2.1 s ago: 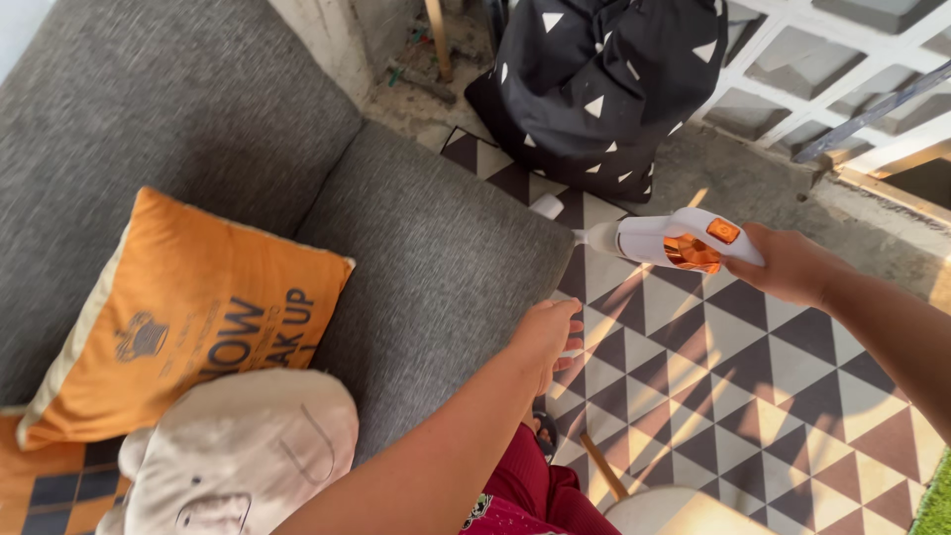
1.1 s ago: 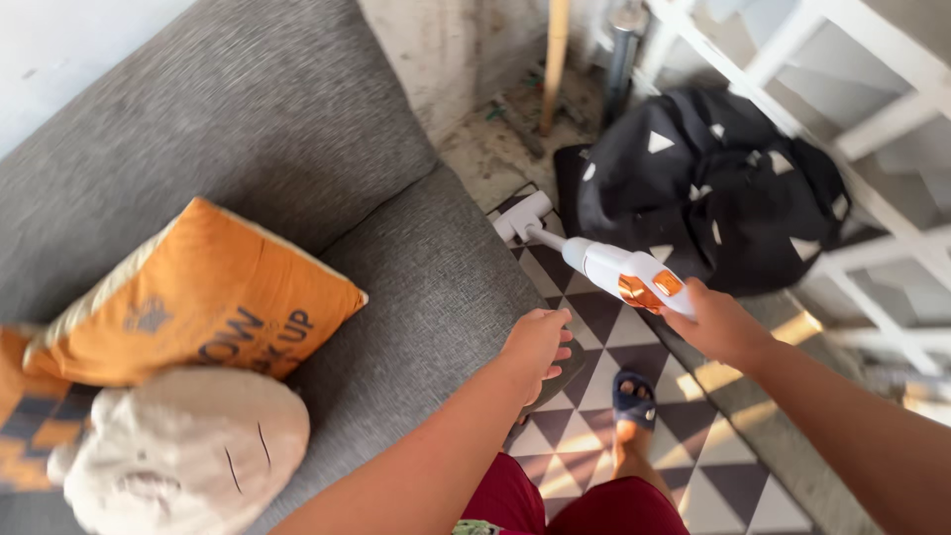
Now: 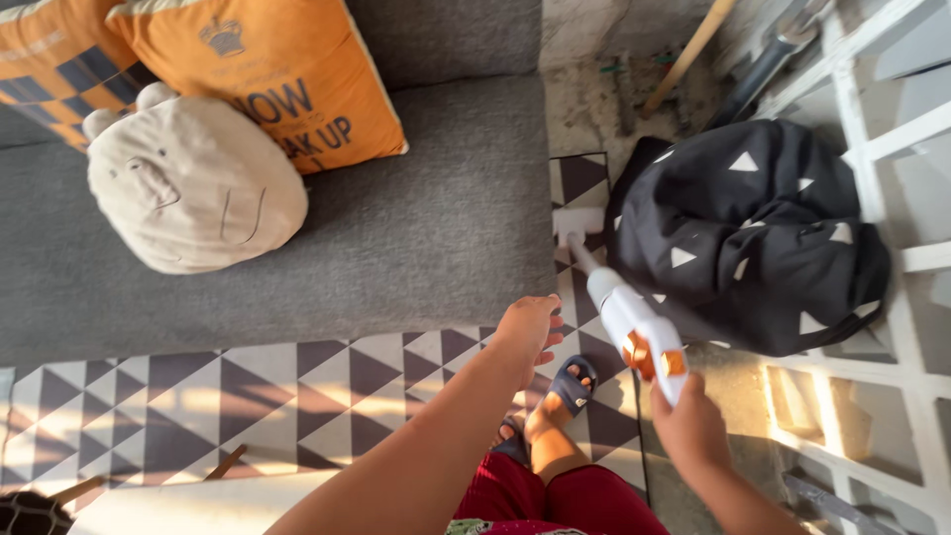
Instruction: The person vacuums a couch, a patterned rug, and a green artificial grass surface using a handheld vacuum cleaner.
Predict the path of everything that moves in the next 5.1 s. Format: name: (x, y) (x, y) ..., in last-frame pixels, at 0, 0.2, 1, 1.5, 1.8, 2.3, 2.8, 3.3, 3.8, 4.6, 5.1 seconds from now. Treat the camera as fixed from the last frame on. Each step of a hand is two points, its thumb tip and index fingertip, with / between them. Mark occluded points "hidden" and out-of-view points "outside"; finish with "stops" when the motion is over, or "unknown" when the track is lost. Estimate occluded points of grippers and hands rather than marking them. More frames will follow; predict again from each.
white and orange stick vacuum cleaner: (629, 318) (613, 269) (631, 348) (628, 260) (632, 285) (687, 408) (680, 386) outside outside outside outside
left hand: (552, 300)/(557, 307) (527, 330)/(531, 334) (557, 379)/(562, 377) (579, 376)/(569, 370) (687, 391)/(639, 365) (662, 454)/(638, 434) (657, 485)/(638, 464) outside/(636, 520) outside outside outside
right hand: (655, 383)/(683, 385) (633, 319)/(655, 322) (649, 395)/(679, 394) (641, 283)/(658, 281) (642, 318)/(665, 308) (731, 460)/(753, 451) (711, 418)/(720, 388) outside outside outside outside

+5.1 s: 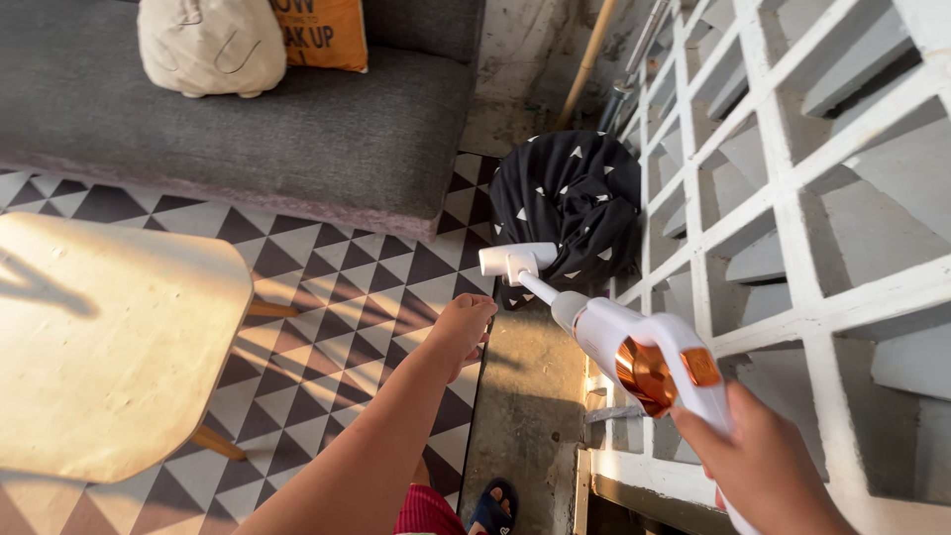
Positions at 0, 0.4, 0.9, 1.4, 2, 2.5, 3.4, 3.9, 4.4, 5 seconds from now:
white and orange stick vacuum cleaner: (621, 340) (577, 314) (406, 203) (309, 112) (375, 242) (390, 462) outside outside outside outside
left hand: (490, 308)/(493, 308) (470, 331)/(472, 329) (331, 372)/(339, 367) (213, 358)/(224, 353) (223, 365)/(245, 380) outside outside outside outside outside
right hand: (675, 414)/(697, 411) (651, 403)/(663, 380) (455, 232)/(488, 232) (347, 123)/(370, 127) (434, 245)/(459, 236) (440, 441)/(447, 421) outside outside outside outside

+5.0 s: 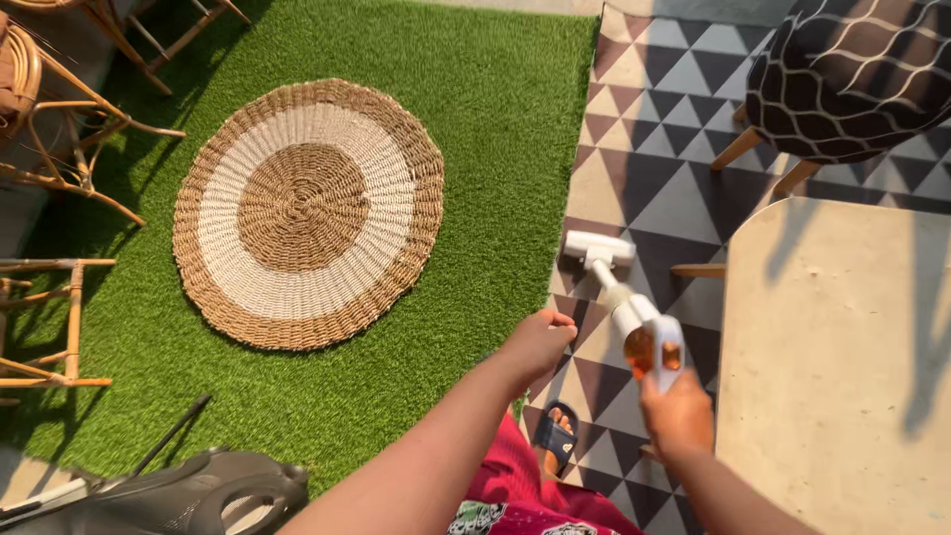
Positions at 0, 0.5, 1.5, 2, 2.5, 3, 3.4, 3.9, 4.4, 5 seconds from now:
white and orange stick vacuum cleaner: (637, 324) (665, 167) (680, 132) (755, 172) outside outside outside outside outside outside
left hand: (569, 333)/(569, 331) (585, 230)/(583, 234) (610, 132)/(611, 137) (671, 184)/(667, 190) (855, 208)/(839, 209) outside outside outside outside outside
right hand: (646, 373)/(671, 378) (676, 192)/(702, 203) (692, 162)/(714, 171) (787, 232)/(794, 244) outside outside outside outside outside outside

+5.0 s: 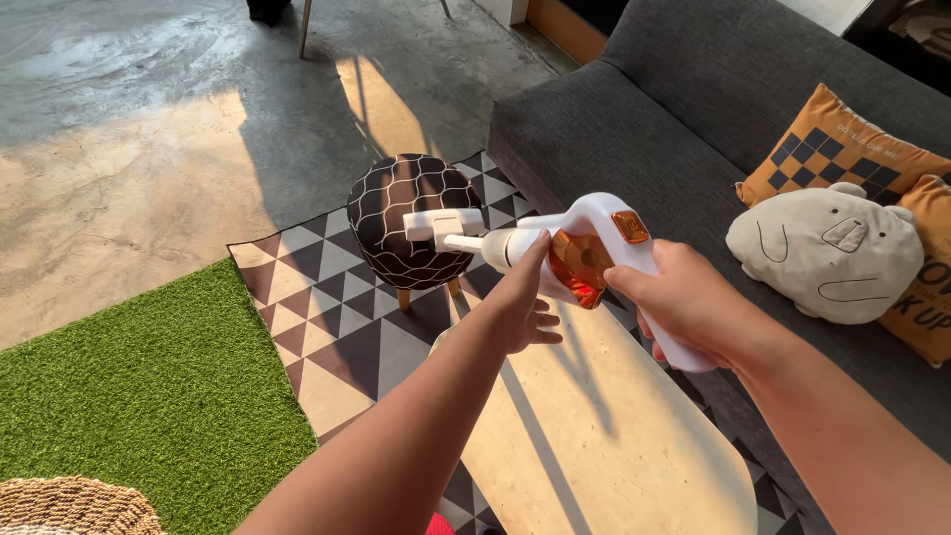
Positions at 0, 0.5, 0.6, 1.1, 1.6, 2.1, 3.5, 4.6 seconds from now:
white and orange stick vacuum cleaner: (557, 254) (569, 292) (564, 284) (521, 201) (551, 205) (476, 135) (584, 295) (566, 194)
left hand: (546, 234)/(537, 266) (557, 259)/(573, 276) (550, 249)/(566, 262) (514, 190)/(527, 203) (556, 207)/(570, 216) (499, 199)/(491, 210) (554, 275)/(554, 291) (487, 256)/(491, 269)
right hand: (605, 266)/(619, 276) (618, 322)/(628, 320) (615, 311)/(626, 306) (566, 211)/(579, 215) (606, 214)/(618, 225) (516, 132)/(525, 134) (636, 331)/(648, 334) (622, 198)/(628, 207)

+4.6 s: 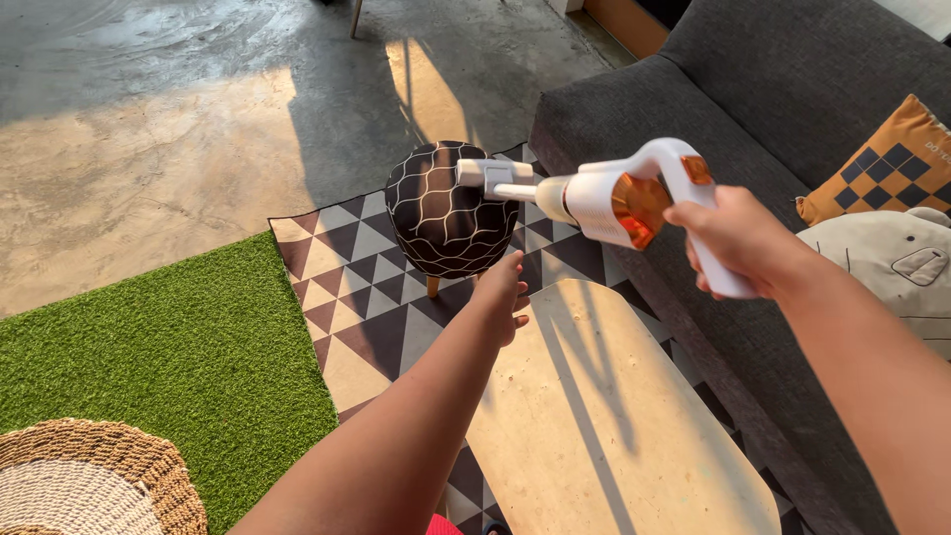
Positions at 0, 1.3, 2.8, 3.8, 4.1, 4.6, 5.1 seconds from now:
white and orange stick vacuum cleaner: (611, 201) (501, 118) (385, 351) (306, 468) (216, 438) (130, 382) (171, 386)
left hand: (520, 257)/(522, 270) (462, 260)/(472, 272) (315, 368)/(330, 369) outside outside/(134, 534) outside outside/(72, 533)
right hand: (672, 211)/(677, 220) (545, 109)/(548, 109) (435, 345)/(444, 335) (359, 493)/(366, 463) (242, 461)/(275, 441) (159, 385)/(185, 378) (202, 388)/(225, 382)

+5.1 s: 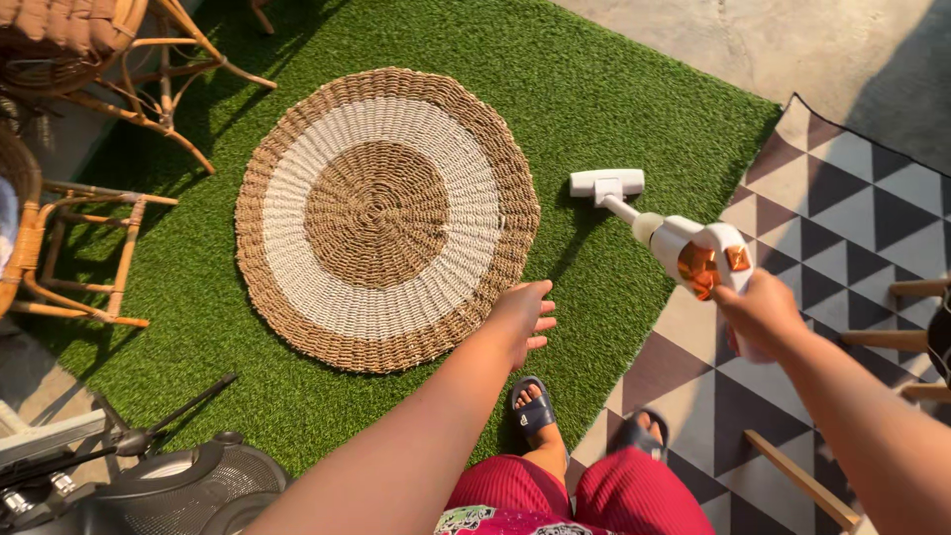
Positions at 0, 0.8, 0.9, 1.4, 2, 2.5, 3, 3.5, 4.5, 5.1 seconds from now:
white and orange stick vacuum cleaner: (685, 251) (691, 120) (688, 93) (652, 9) outside outside outside outside outside outside
left hand: (548, 286)/(542, 287) (601, 184)/(593, 197) (608, 162)/(600, 176) (594, 114)/(588, 132) (536, 8)/(534, 35) outside/(493, 8) outside outside outside outside
right hand: (713, 289)/(725, 298) (725, 150)/(748, 149) (723, 119)/(744, 117) (691, 22)/(699, 17) outside outside outside outside outside outside

